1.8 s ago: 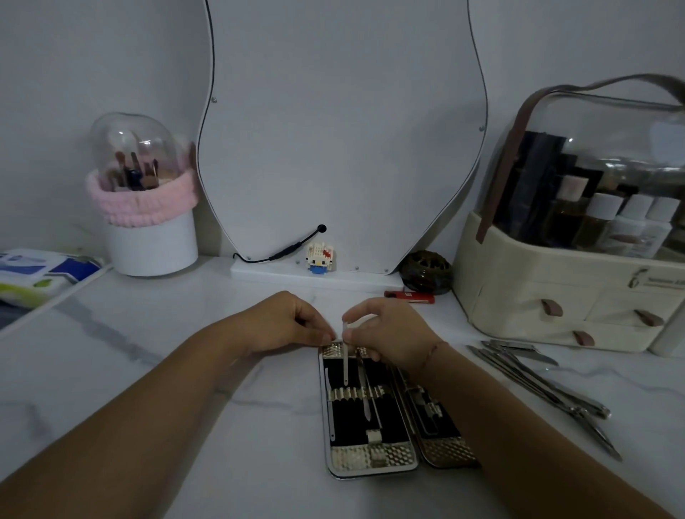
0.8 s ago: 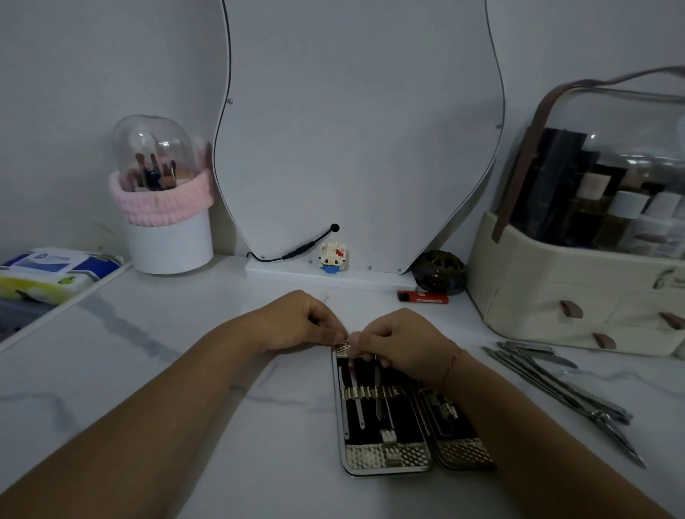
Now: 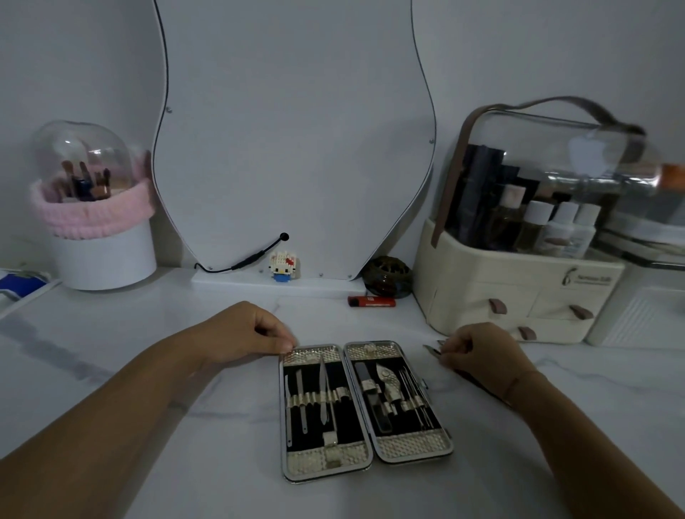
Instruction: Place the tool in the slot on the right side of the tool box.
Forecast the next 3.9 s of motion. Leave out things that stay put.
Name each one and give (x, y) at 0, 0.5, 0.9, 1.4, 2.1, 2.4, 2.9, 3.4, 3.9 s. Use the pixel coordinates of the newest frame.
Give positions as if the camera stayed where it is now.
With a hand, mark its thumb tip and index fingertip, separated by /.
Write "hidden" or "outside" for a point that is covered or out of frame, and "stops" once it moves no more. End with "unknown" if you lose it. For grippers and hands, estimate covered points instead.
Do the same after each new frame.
slim steel manicure tool: hidden hidden hidden (450, 348) (400, 324) (315, 361) (308, 381) (308, 399) (309, 401)
right hand: (439, 357)/(445, 358) (440, 357)/(450, 358) (445, 349)/(457, 361) (448, 342)/(467, 360) (398, 326)/(392, 310) (314, 334)/(312, 323) (308, 340)/(303, 347) (302, 339)/(297, 354) (427, 332)/(437, 346)

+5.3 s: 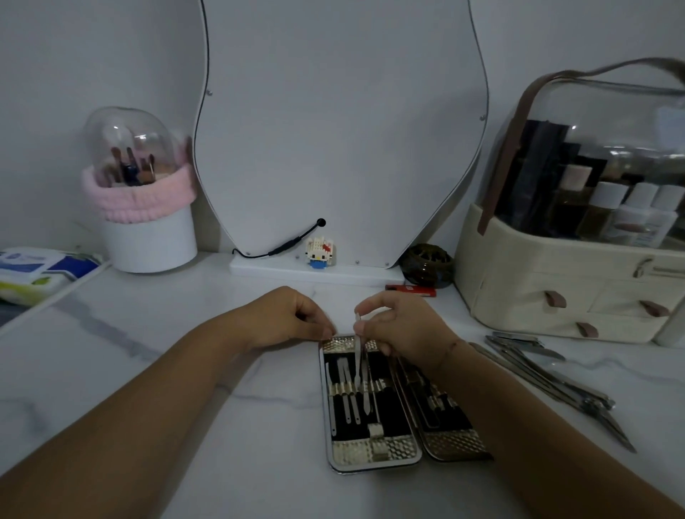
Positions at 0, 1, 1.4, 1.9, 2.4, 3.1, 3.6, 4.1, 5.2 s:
steel cuticle pusher: (358, 351) (355, 374) (358, 388) stops
flat metal nail file: hidden hidden hidden hidden hidden (527, 355) (393, 321) (383, 339) (393, 402)
right hand: (353, 324)/(353, 314) (349, 317)/(352, 335) (348, 319)/(348, 342) (448, 305)/(449, 322) (496, 358)/(505, 364) (505, 333)/(497, 326) (381, 306)/(373, 283) (377, 309)/(373, 290) (420, 295)/(415, 296)

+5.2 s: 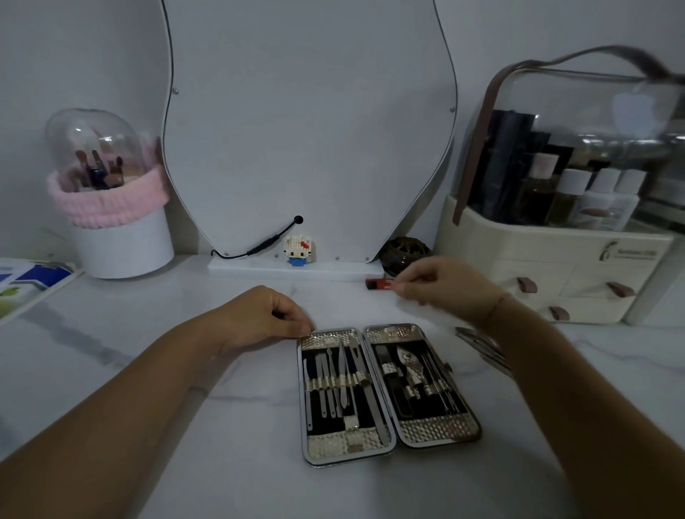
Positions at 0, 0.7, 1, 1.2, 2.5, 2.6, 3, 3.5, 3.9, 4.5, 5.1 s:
thin steel pick: hidden hidden (496, 351) (503, 346) (408, 388) stops
steel cuticle knife: hidden hidden hidden hidden hidden hidden hidden (480, 348) (478, 336) (410, 309) (315, 351)
right hand: (394, 287)/(390, 288) (471, 345)/(479, 352) (471, 338)/(481, 351) (484, 321)/(483, 333) (383, 345)/(386, 347) (384, 343)/(386, 345) (474, 334)/(483, 344) (472, 341)/(476, 351) (476, 335)/(476, 336) (403, 310)/(389, 280) (308, 329)/(306, 316)

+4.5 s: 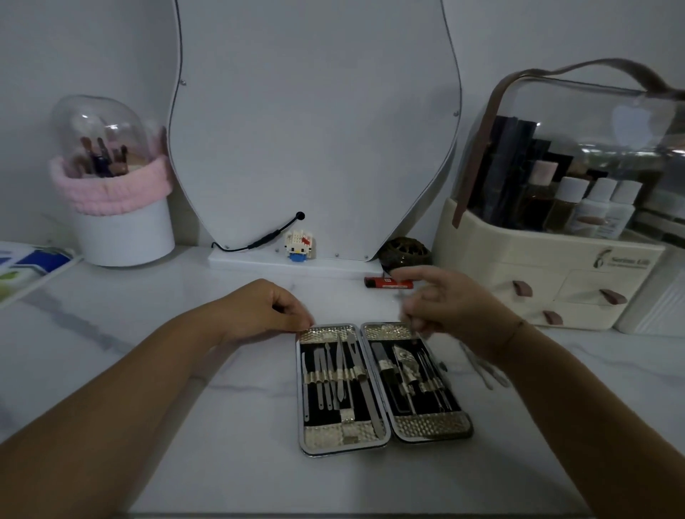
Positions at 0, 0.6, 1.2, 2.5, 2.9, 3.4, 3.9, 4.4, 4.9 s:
steel cuticle knife: (409, 307) (313, 346) (311, 373) (315, 384) stops
narrow steel nail scraper: hidden (474, 364) (474, 364) (474, 364) (473, 361) (472, 359) (472, 362) (469, 353) (450, 319)
right hand: (402, 308)/(390, 278) (308, 324)/(306, 311) (300, 316)/(308, 343) (471, 348)/(480, 359) (462, 349)/(469, 358) (460, 350)/(469, 353) (456, 346)/(461, 358) (460, 341)/(481, 361) (441, 301)/(443, 327)

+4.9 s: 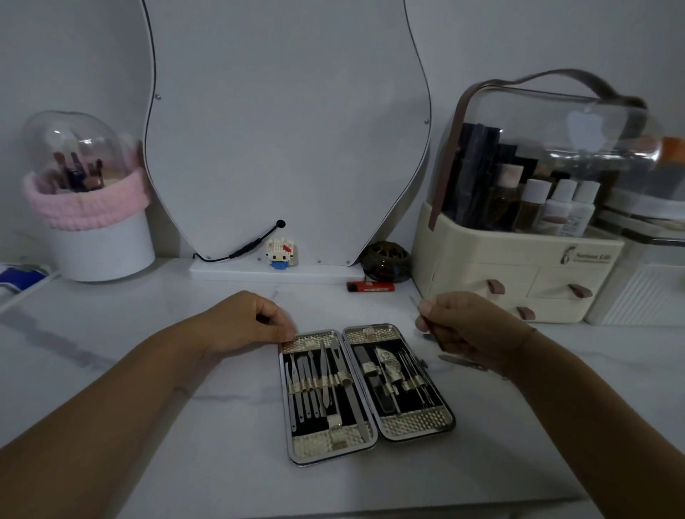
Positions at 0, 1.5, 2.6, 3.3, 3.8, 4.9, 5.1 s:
narrow steel nail scraper: (427, 319) (337, 375) (339, 381) stops
flat steel tweezers: (462, 362) (462, 362) (464, 362) (464, 366) (467, 373) (342, 331) (332, 336)
right hand: (418, 302)/(419, 327) (326, 317)/(326, 340) (447, 357)/(454, 356) (450, 361)/(457, 362) (456, 367)/(459, 361) (341, 322)/(332, 318) (331, 328)/(323, 328)

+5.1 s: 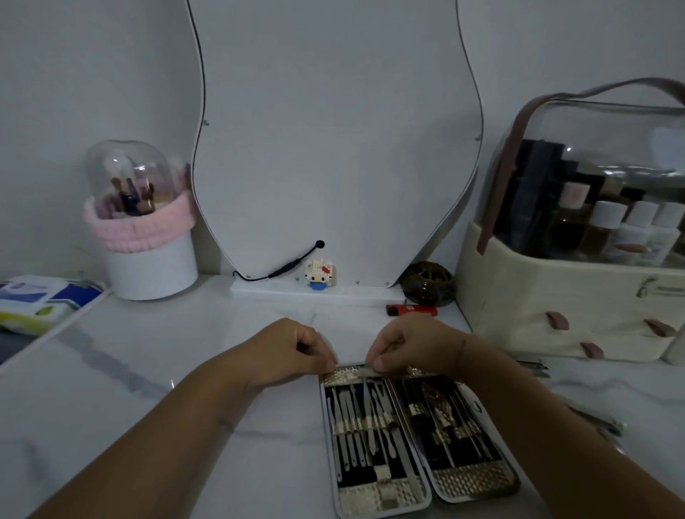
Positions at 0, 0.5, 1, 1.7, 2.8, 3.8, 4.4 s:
flat steel tweezers: (376, 371) (385, 371) (378, 372) (381, 371) (362, 372) (354, 375) (356, 374)
right hand: (374, 361)/(365, 360) (395, 371)/(389, 363) (393, 374)/(382, 363) (391, 372)/(385, 363) (368, 366)/(367, 368) (366, 371)/(365, 371) (371, 371)/(369, 365)

